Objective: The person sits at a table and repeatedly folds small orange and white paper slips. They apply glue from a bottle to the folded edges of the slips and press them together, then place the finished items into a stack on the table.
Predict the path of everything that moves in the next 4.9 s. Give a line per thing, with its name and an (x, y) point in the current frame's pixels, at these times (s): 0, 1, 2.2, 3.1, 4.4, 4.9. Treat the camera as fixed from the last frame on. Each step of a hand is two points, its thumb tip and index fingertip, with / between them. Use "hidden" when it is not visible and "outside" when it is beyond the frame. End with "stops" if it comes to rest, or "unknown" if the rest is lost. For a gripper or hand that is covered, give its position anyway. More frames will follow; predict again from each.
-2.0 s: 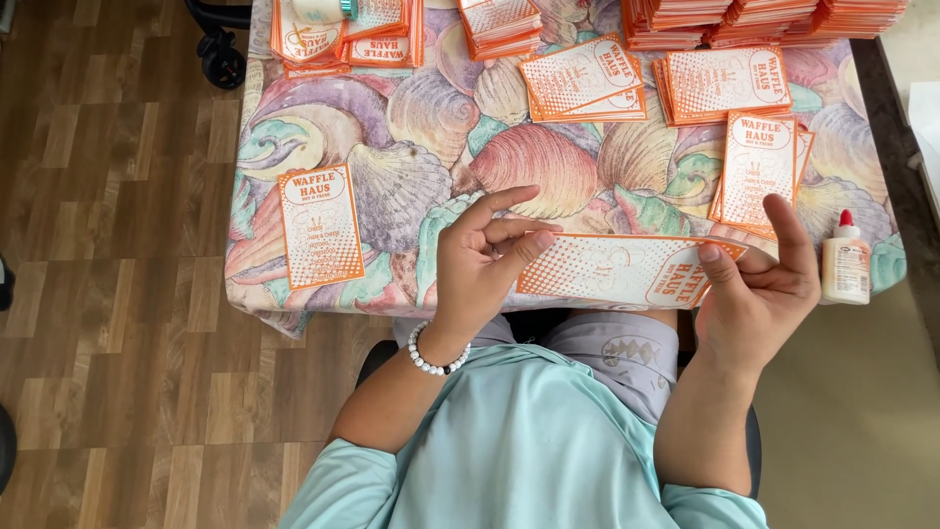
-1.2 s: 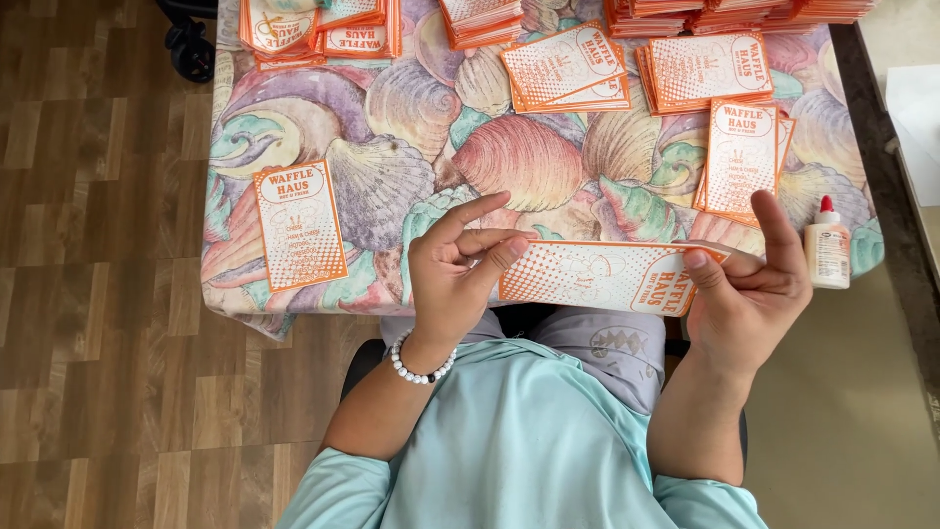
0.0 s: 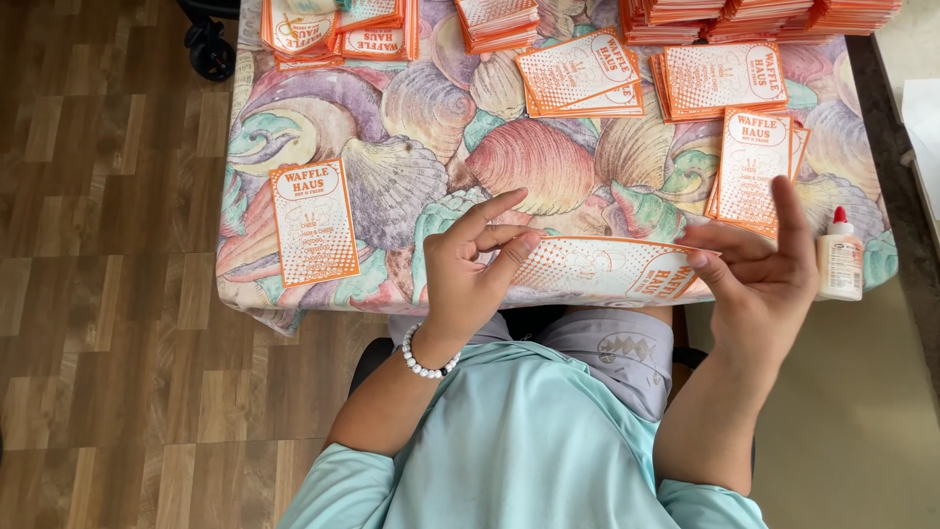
orange and white paper slip: (609, 267) (550, 255) (550, 183) (757, 167) stops
orange and white paper slip: (314, 222) (314, 222) (314, 222) (322, 217) (569, 188) (587, 186)
left hand: (536, 236)/(522, 192) (471, 221)/(444, 169) (450, 189)/(438, 178) (334, 206)/(268, 179) (540, 224)/(529, 198) (556, 224)/(542, 198)
right hand: (690, 253)/(781, 181) (722, 258)/(817, 185) (650, 256)/(644, 222) (724, 189)/(760, 182) (552, 265)/(603, 208) (564, 264)/(598, 222)

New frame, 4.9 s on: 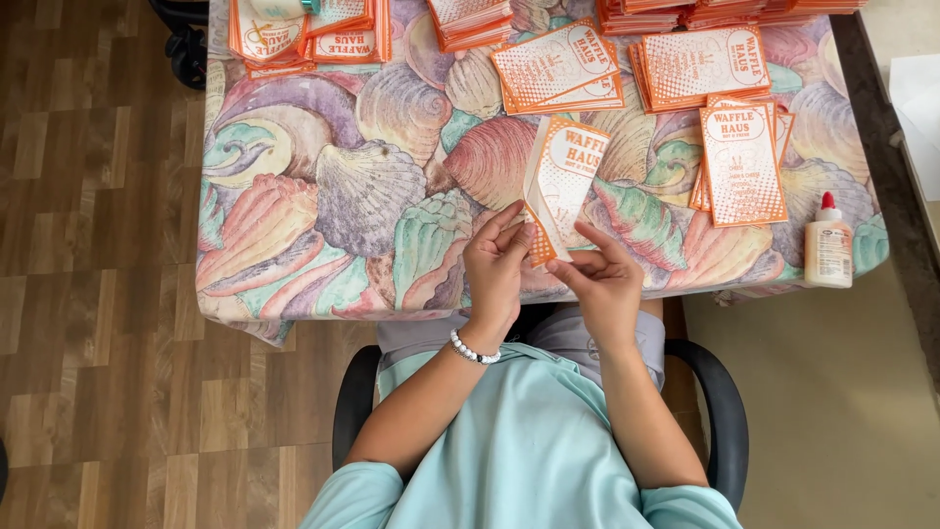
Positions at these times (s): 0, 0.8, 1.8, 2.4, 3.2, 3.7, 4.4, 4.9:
orange and white paper slip: (564, 187) (586, 183) (583, 196) stops
white glue bottle with red tip: (828, 247) (828, 247) (826, 239) (680, 239) (556, 243) (564, 243) (599, 237) (642, 234)
left hand: (535, 227)/(521, 200) (533, 283)/(530, 246) (532, 317)/(525, 265) stops
right hand: (545, 267)/(578, 222) (645, 236)/(656, 215) (812, 258)/(851, 238) (711, 230)/(706, 247) (576, 249)/(598, 233) (586, 245)/(607, 234) (617, 236)/(636, 233) (666, 227)/(677, 236)

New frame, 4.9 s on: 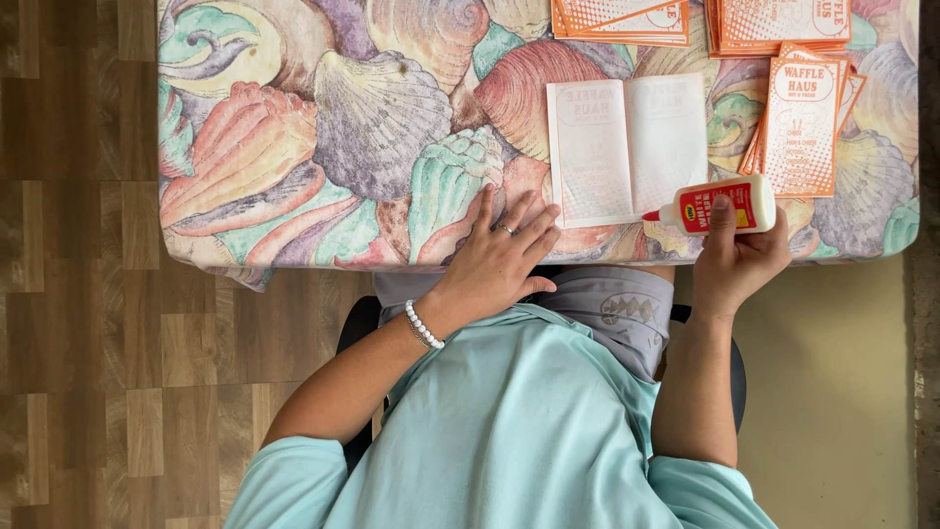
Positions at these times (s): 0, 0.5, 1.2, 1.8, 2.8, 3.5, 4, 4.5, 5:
orange and white paper slip: (627, 150) (627, 150) (627, 150) (627, 150) (627, 150) (627, 150) (617, 156) (617, 170) (612, 159)
white glue bottle with red tip: (720, 207) (771, 204) (774, 210) (609, 198) (560, 108) (561, 34) (812, 188) (884, 240) (903, 238)
left hand: (556, 290)/(556, 230) (555, 290)/(556, 232) (553, 287)/(551, 232) (554, 275)/(551, 229) (551, 281)/(544, 226) (549, 284)/(539, 230) (598, 120)/(582, 131) (610, 111)/(661, 65) (567, 128)/(635, 86)
right hand: (725, 197)/(733, 208) (783, 194)/(787, 209) (800, 200)/(794, 215) (631, 194)/(647, 188) (616, 98)/(631, 104) (610, 17)/(623, 36) (839, 204)/(822, 188) (880, 244)/(877, 254) (918, 258)/(887, 263)

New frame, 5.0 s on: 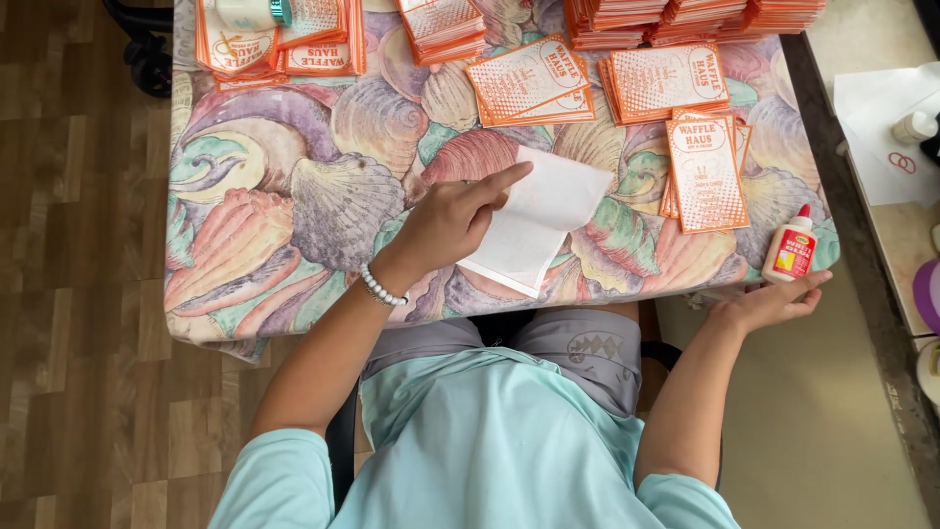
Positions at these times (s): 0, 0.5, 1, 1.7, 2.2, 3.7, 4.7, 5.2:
orange and white paper slip: (535, 220) (512, 253) (500, 241) (541, 288) (544, 302) (533, 293) (504, 295) (520, 278)
left hand: (486, 201)/(524, 166) (428, 228)/(408, 151) (474, 252)/(452, 191) (504, 252)/(510, 246) (507, 264)/(508, 258) (498, 272)/(494, 266) (466, 272)/(456, 269) (501, 275)/(486, 209)
right hand: (827, 276)/(817, 285) (647, 209)/(684, 175) (545, 254)/(597, 166) (587, 265)/(663, 202) (599, 261)/(657, 210) (575, 260)/(634, 197) (632, 268)/(715, 195) (554, 282)/(564, 205)

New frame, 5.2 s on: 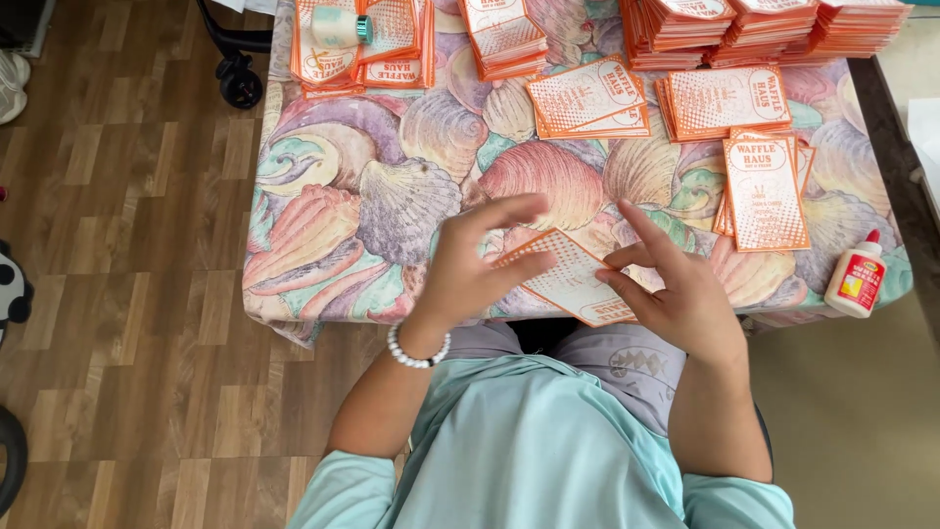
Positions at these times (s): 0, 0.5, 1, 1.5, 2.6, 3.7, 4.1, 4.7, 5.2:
orange and white paper slip: (570, 278) (626, 284) (625, 299) (620, 303) (587, 281) (583, 284) (569, 270) (539, 263) (580, 208)
left hand: (557, 263)/(547, 202) (551, 247)/(547, 243) (539, 260)/(537, 258) (531, 263)/(528, 262) (516, 247)/(515, 247) (500, 248)/(498, 250) (517, 247)/(519, 244) (468, 230)/(470, 234) (483, 214)/(483, 207)
right hand: (605, 280)/(620, 204) (716, 270)/(766, 237) (731, 276)/(805, 234) (728, 280)/(808, 234) (678, 255)/(712, 213) (671, 249)/(734, 195) (594, 258)/(616, 211) (753, 234)/(738, 248) (559, 301)/(573, 260)

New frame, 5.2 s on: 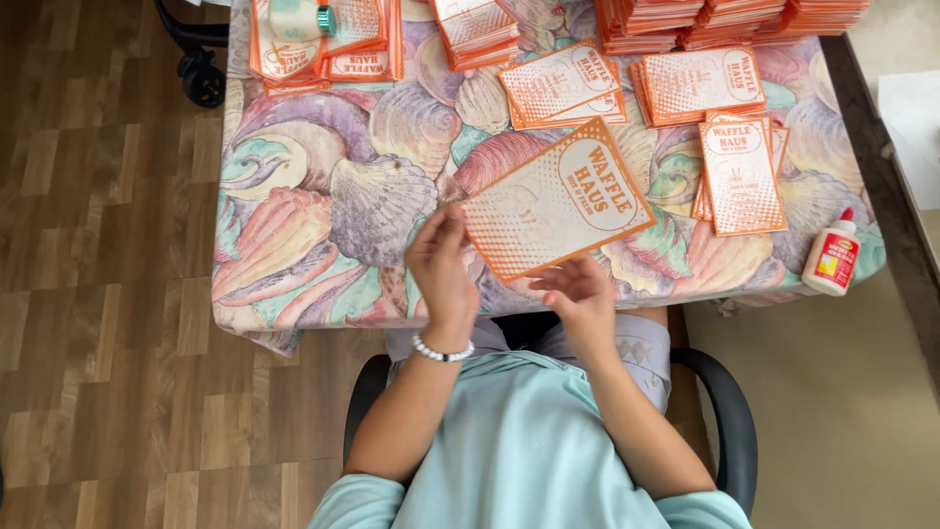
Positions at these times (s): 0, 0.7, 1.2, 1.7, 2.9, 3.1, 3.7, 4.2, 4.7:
orange and white paper slip: (555, 201) (740, 154) (722, 169) stops
small bunch of orange and white paper slips: (561, 88) (561, 88) (581, 88) (576, 122) (530, 237) (517, 225) (498, 219) (433, 222) (443, 220)
orange and white paper slip: hidden hidden hidden hidden (592, 211) (611, 208) (556, 194) (556, 194) (531, 213)
orange and white paper slip: hidden hidden hidden hidden hidden (528, 226) (624, 198) (526, 239) (595, 211)
left hand: (456, 211)/(456, 204) (523, 135)/(516, 168) (581, 107)/(574, 42) (583, 135)/(571, 87) (543, 237)/(526, 229) (521, 231)/(501, 222) (499, 225)/(471, 208) (483, 215)/(465, 191) (551, 259)/(548, 231)
right hand: (538, 297)/(552, 253) (720, 197)/(725, 199) (667, 224)/(680, 215) (666, 226)/(680, 217) (606, 224)/(618, 249) (632, 220)/(654, 186) (633, 203)/(638, 181) (591, 215)/(588, 201) (617, 218)/(628, 198)

